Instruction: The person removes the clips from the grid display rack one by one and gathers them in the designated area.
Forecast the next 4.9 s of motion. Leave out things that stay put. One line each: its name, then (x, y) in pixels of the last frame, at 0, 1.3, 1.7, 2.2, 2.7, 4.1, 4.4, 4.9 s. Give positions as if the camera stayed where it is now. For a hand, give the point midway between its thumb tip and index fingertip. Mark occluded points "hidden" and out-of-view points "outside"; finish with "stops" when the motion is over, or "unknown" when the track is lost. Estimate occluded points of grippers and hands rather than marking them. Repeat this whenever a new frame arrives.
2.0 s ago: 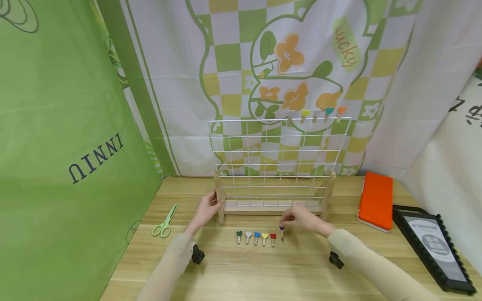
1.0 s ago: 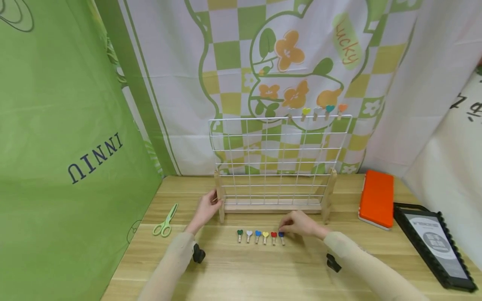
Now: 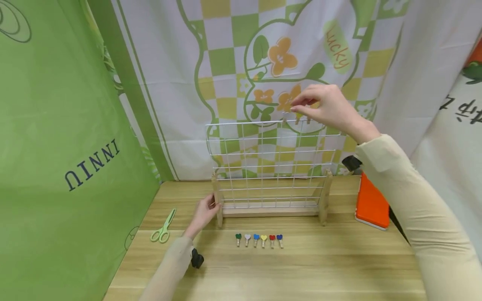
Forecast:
white heart clip: (285, 119) (286, 116) (291, 138) (291, 190) (289, 231) (289, 239) stops
right hand: (295, 110) (290, 110) (295, 135) (293, 185) (290, 224) (289, 232) (291, 214) (305, 143)

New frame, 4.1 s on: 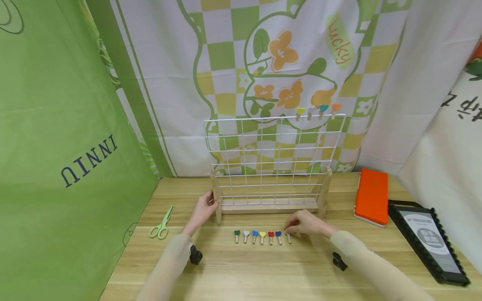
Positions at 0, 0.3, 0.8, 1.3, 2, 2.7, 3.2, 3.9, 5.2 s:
yellow heart clip: (300, 114) (300, 114) (300, 114) (300, 114) (299, 114) (301, 136) (296, 194) (296, 236) (294, 238)
right hand: (288, 229) (291, 211) (306, 141) (306, 105) (302, 110) (304, 133) (298, 192) (297, 229) (301, 178)

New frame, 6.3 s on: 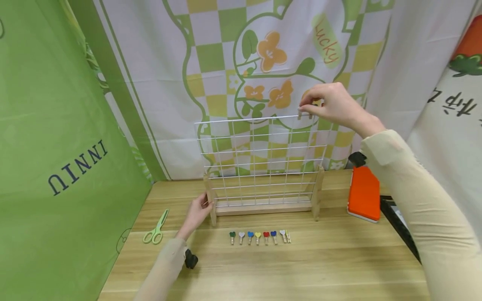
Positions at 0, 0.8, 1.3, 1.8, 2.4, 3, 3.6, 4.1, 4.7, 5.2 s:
white heart clip: (300, 114) (298, 128) (293, 194) (294, 232) stops
right hand: (304, 110) (302, 127) (295, 190) (295, 226) (293, 230) (298, 189) (320, 103) (314, 108) (315, 107) (318, 114)

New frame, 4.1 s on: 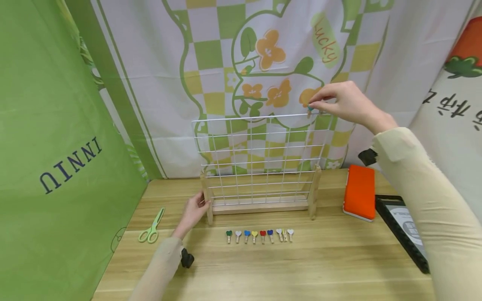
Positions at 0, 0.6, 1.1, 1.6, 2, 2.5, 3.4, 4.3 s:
teal heart clip: (310, 110) (309, 111) (311, 117) (300, 189) (299, 229) (297, 235) stops
right hand: (313, 107) (313, 107) (316, 114) (303, 186) (300, 222) (298, 228) (299, 230) (333, 114)

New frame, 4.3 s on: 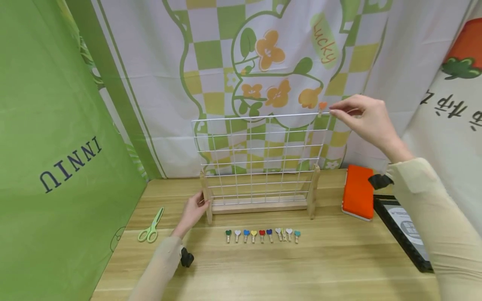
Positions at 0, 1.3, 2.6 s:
orange heart clip: (322, 109) (324, 106) (305, 226)
right hand: (332, 114) (326, 103) (307, 219)

